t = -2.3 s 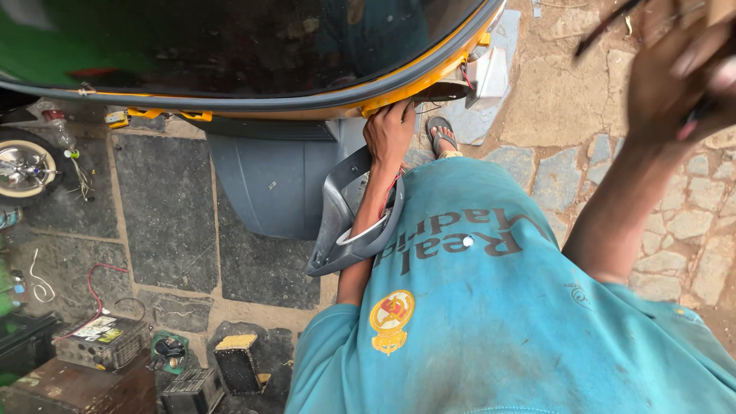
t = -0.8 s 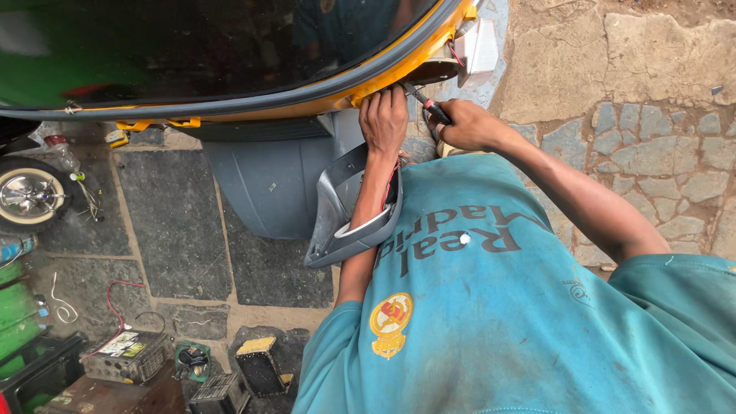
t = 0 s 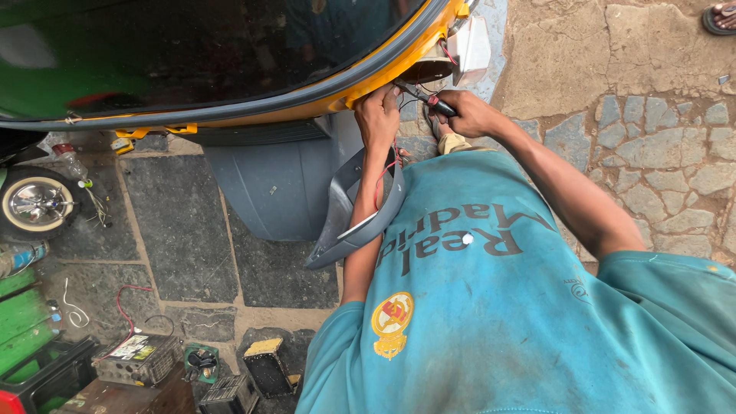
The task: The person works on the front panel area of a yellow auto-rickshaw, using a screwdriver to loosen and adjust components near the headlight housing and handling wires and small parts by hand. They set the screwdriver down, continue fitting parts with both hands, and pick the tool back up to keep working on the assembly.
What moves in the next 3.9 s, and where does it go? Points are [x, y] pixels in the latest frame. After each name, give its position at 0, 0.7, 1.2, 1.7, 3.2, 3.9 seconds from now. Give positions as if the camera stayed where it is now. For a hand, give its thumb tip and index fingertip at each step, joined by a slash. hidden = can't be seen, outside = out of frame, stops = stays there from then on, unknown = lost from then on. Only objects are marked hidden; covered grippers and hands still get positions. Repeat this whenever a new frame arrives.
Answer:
thin red and black wires: [412, 106] [404, 118] [399, 126] hidden hidden [397, 118]

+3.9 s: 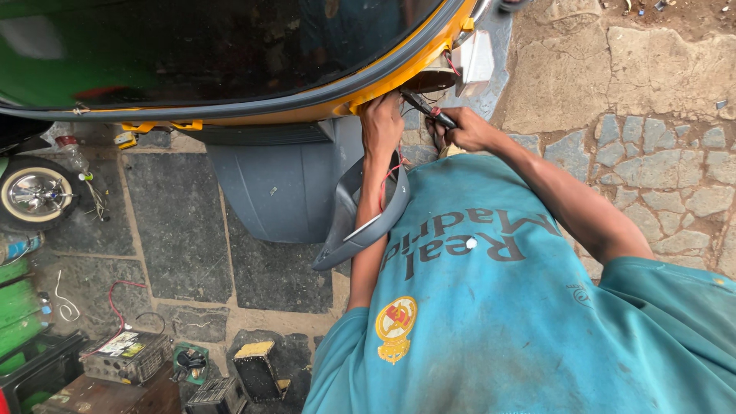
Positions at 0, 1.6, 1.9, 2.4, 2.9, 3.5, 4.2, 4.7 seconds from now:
pliers with black and pink handles: [436, 113] outside outside [343, 180] [278, 165] [283, 164] [282, 172] [282, 172]
grey plastic headlight bezel: [365, 216] [364, 223] [363, 225] [366, 231] [390, 229] [378, 227] [364, 209] [360, 219]
left hand: [394, 98]/[399, 92] [404, 87]/[402, 85] [404, 98]/[402, 93] [421, 100]/[414, 83] [434, 91]/[427, 73] [424, 89]/[419, 74] [403, 78]/[401, 75] [395, 86]/[391, 78]
right hand: [448, 134]/[432, 131] outside outside [382, 190]/[353, 170] [296, 175]/[271, 163] [289, 173]/[273, 166] [440, 117]/[443, 101] [439, 124]/[433, 113]

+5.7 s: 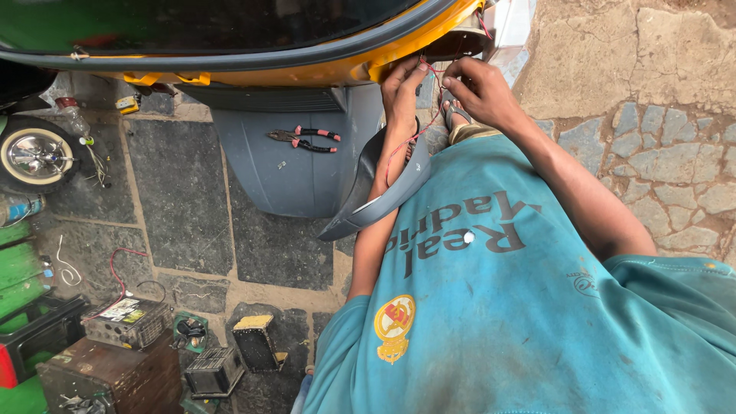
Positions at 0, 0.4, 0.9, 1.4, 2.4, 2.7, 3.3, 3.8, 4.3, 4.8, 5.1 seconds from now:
thin red and black wires: [437, 98] [439, 97] [432, 98] [426, 100] [430, 88] [429, 90] [434, 79] [434, 83] [434, 88] [438, 98] [440, 92]
left hand: [426, 59]/[429, 50] [418, 51]/[420, 58] [425, 52]/[429, 49] [427, 61]/[424, 52] [430, 52]/[426, 44] [428, 50]/[423, 42] [425, 52]/[422, 47] [419, 62]/[414, 59] [426, 54]/[416, 44] [428, 56]/[412, 38] [431, 54]/[417, 36]
right hand: [447, 82]/[450, 80] [446, 74]/[442, 63] [433, 60]/[433, 58] [442, 67]/[439, 57] [448, 56]/[439, 50] [432, 45]/[430, 37] [434, 47]/[428, 44] [434, 54]/[427, 53] [432, 59]/[426, 55] [434, 60]/[431, 53] [438, 63]/[438, 58]

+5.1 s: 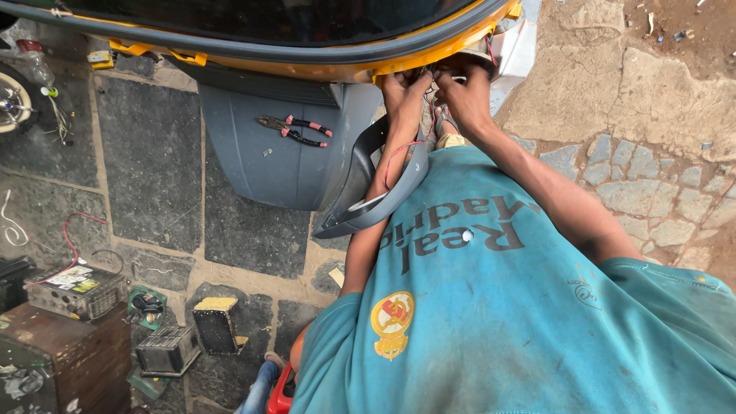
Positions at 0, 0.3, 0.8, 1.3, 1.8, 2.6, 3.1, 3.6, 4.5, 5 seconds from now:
left hand: [433, 63]/[421, 43] [437, 59]/[423, 43] [430, 60]/[424, 52] [434, 63]/[425, 48] [435, 51]/[430, 46] [434, 63]/[418, 50] [430, 58]/[405, 36] [431, 57]/[393, 32] [432, 54]/[417, 31] [432, 53]/[417, 32]
right hand: [438, 72]/[438, 67] [440, 70]/[440, 73] [439, 66]/[435, 60] [440, 54]/[437, 51] [446, 42]/[441, 38] [437, 56]/[439, 55] [441, 51]/[438, 55] [444, 59]/[444, 67] [436, 67]/[436, 54] [452, 49]/[447, 54]

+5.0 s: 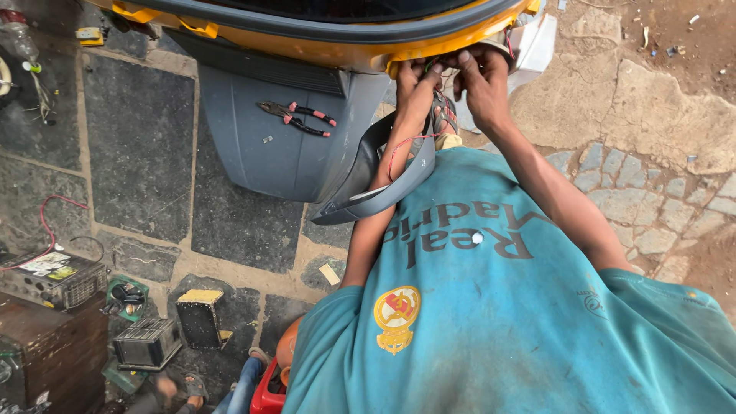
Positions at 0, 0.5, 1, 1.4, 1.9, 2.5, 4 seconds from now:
pliers with black and pink handles: [297, 116] [297, 116] [297, 116] [297, 116] [297, 116] [296, 105] [480, 82]
grey plastic headlight bezel: [377, 174] [378, 175] [374, 177] [380, 176] [381, 176] [390, 190] [380, 169]
left hand: [441, 53]/[427, 31] [441, 58]/[430, 43] [438, 57]/[431, 47] [432, 66]/[440, 55] [461, 69]/[463, 59] [436, 102]/[430, 78] [439, 65]/[448, 63]
right hand: [462, 51]/[456, 56] [484, 114]/[475, 96] [446, 51]/[443, 48] [457, 61]/[452, 61] [420, 131]/[421, 123] [322, 127]/[301, 93] [489, 115]/[473, 101]

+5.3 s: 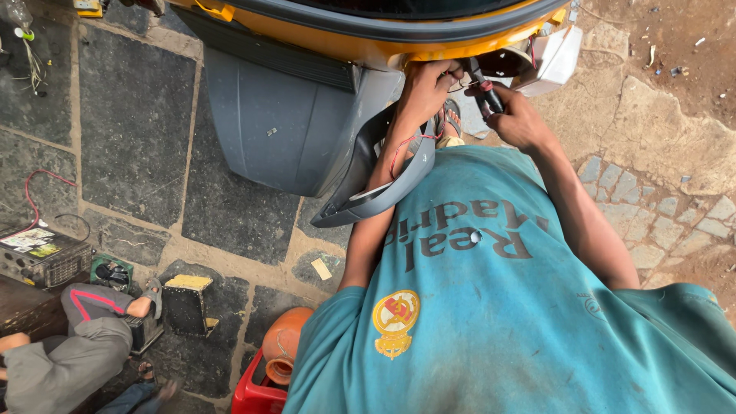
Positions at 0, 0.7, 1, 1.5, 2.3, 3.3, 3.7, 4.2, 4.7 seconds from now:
pliers with black and pink handles: [484, 90] [500, 130] [499, 134] [500, 138] [490, 147] [498, 102] [492, 101] [485, 94] [480, 94]
thin red and black wires: [449, 103] [446, 104] [443, 108] [443, 106] [446, 109] [457, 119] stops
left hand: [450, 73]/[458, 70] [452, 79]/[456, 65] [449, 78]/[453, 71] [449, 78]/[451, 64] [445, 79]/[452, 67] [463, 77]/[452, 84] [466, 81]/[451, 84] [468, 83]/[454, 84] [469, 86]/[453, 84]
right hand: [492, 119]/[470, 94] [506, 155]/[490, 137] [505, 163]/[489, 141] [499, 165]/[490, 150] [494, 173]/[481, 163] [498, 136]/[485, 119] [501, 131]/[485, 118] [496, 124]/[478, 114] [496, 118]/[477, 106]

